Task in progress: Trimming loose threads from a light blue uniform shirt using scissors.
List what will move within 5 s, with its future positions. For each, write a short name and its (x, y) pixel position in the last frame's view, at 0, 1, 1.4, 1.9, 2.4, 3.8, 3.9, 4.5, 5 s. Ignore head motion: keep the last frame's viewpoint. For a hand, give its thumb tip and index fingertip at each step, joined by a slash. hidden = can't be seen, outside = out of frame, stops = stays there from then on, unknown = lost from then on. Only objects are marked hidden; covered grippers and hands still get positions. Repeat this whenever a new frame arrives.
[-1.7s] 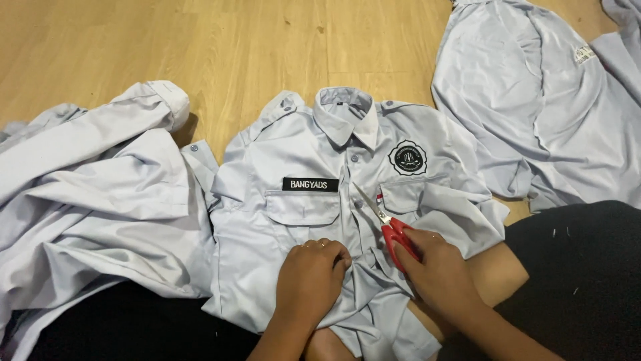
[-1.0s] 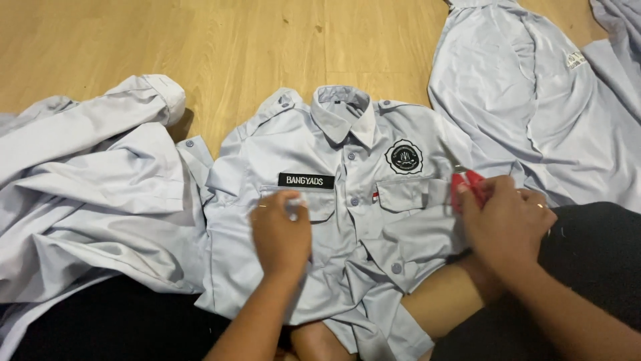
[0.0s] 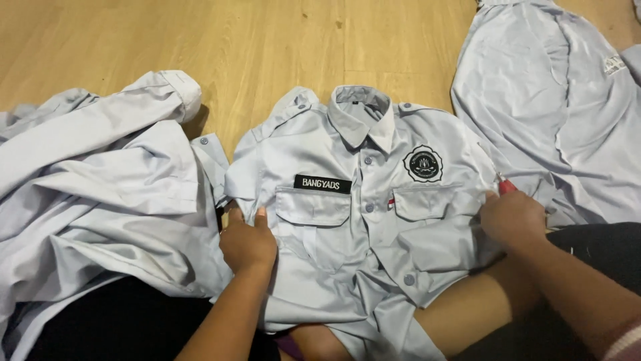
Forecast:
light blue uniform shirt with BANGYADS name tag: (361, 212) (361, 202) (366, 174) (367, 182) (360, 199) (361, 213) stops
left hand: (257, 211)/(240, 211) (277, 187)/(264, 183) (250, 142)/(245, 158) (250, 184)/(198, 198) (276, 188)/(251, 162) (367, 254)/(360, 255) (363, 255)/(363, 262) (360, 242)/(334, 213) (396, 274)/(350, 222)
right hand: (490, 193)/(509, 210) (460, 175)/(468, 179) (505, 115)/(495, 140) (528, 188)/(536, 179) (502, 160)/(513, 135) (389, 279)/(368, 256) (388, 280)/(369, 256) (388, 280)/(373, 254) (387, 278)/(378, 262)

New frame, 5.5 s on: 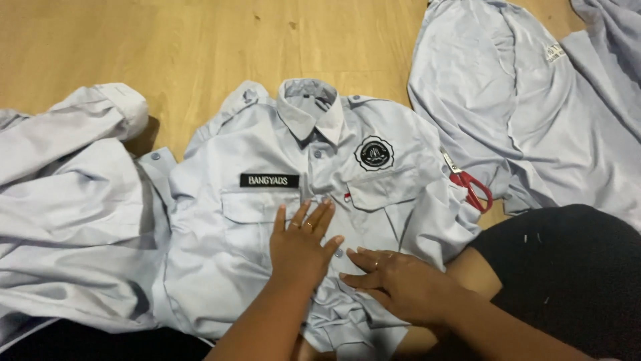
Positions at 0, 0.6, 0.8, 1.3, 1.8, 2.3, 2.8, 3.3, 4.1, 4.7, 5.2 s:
left hand: (339, 236)/(331, 205) (307, 244)/(300, 216) (312, 243)/(301, 211) (333, 275)/(320, 278) (343, 244)/(328, 275) (346, 263)/(321, 261) (328, 249)/(316, 243) (354, 281)/(339, 280) (340, 265)/(329, 265) (336, 257)/(322, 266) (345, 278)/(341, 277)
right hand: (363, 287)/(341, 280) (361, 259)/(357, 225) (359, 256)/(359, 225) (343, 286)/(348, 273) (355, 262)/(361, 277) (352, 270)/(353, 253) (354, 262)/(363, 234) (362, 251)/(369, 245) (358, 258)/(364, 259) (354, 272)/(365, 264) (346, 285)/(349, 264)

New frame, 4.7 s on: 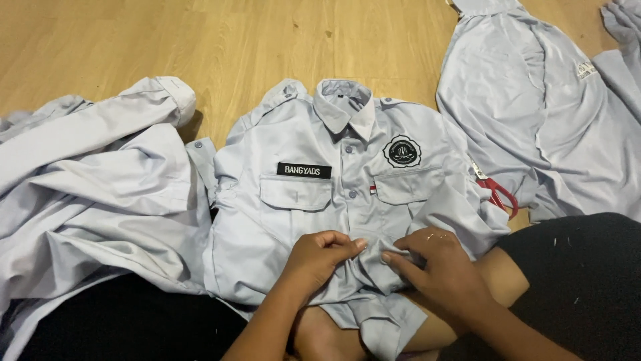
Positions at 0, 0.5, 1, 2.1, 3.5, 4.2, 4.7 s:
left hand: (366, 244)/(352, 252) (374, 265)/(368, 265) (317, 213)/(316, 210) (224, 189)/(223, 183) (400, 279)/(378, 253) (375, 254)/(369, 257) (377, 256)/(363, 274)
right hand: (383, 260)/(392, 254) (374, 272)/(376, 255) (383, 270)/(385, 263) (382, 267)/(385, 261) (387, 256)/(386, 260) (376, 259)/(387, 263) (383, 252)/(386, 247)

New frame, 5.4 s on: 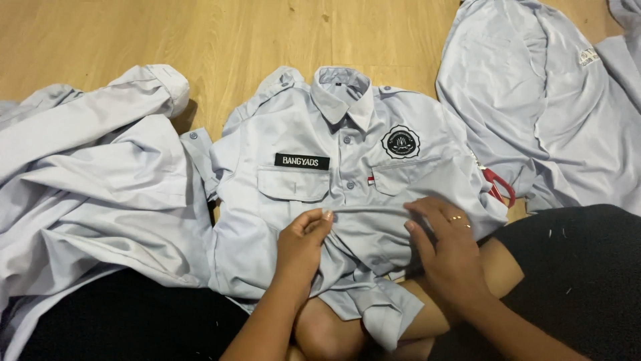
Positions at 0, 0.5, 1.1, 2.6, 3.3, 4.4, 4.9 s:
left hand: (332, 216)/(332, 214) (350, 231)/(339, 212) (330, 217)/(324, 213) (381, 259)/(364, 234) (366, 248)/(360, 237) (381, 233)/(368, 217) (319, 245)/(330, 234)
right hand: (412, 225)/(407, 208) (401, 228)/(404, 219) (390, 241)/(394, 263) (385, 249)/(384, 243) (386, 248)/(392, 230) (404, 211)/(407, 225) (409, 276)/(388, 243)

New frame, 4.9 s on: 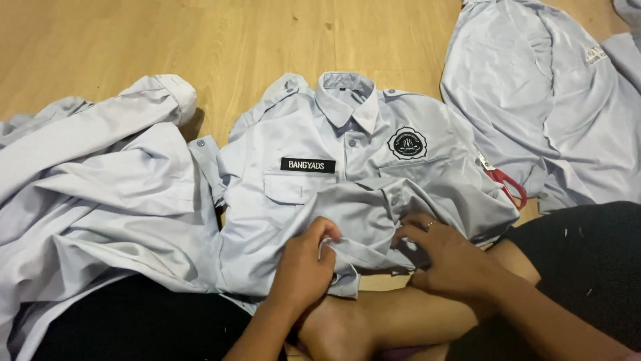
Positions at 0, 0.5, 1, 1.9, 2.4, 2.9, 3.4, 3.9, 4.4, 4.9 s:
left hand: (324, 249)/(335, 238) (361, 234)/(344, 247) (349, 235)/(346, 231) (343, 228)/(342, 229) (341, 227)/(341, 226) (341, 227)/(342, 228) stops
right hand: (417, 279)/(394, 246) (419, 222)/(420, 220) (425, 227)/(415, 214) (421, 217)/(429, 220) (434, 198)/(436, 208) (436, 212)/(423, 209) (426, 210)/(420, 217) (426, 212)/(424, 223) (430, 209)/(424, 221) (436, 204)/(432, 214)

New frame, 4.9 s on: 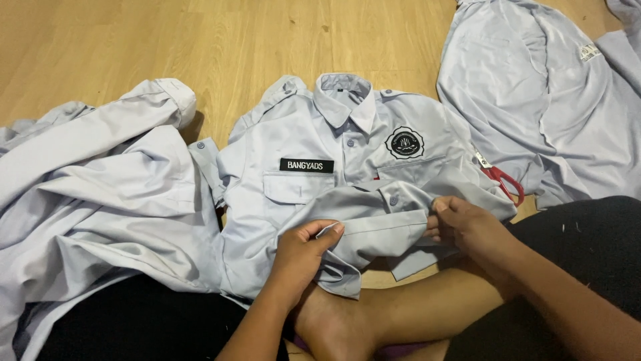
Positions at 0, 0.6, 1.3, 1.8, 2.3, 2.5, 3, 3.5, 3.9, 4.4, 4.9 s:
left hand: (342, 228)/(344, 229) (342, 227)/(344, 229) (350, 247)/(349, 235) (329, 205)/(316, 212) (288, 216)/(291, 213) (290, 221)/(293, 217) (286, 217)/(291, 215) (288, 219)/(293, 217) (289, 222)/(294, 217) (298, 223)/(304, 215) (311, 212)/(306, 225)
right hand: (435, 202)/(431, 212) (428, 206)/(430, 223) (434, 202)/(434, 206) (461, 183)/(457, 183) (427, 202)/(414, 206) (430, 204)/(418, 200) (432, 200)/(422, 200) (434, 201)/(431, 205) (435, 200)/(430, 198) (431, 216)/(426, 205) (437, 201)/(432, 208)

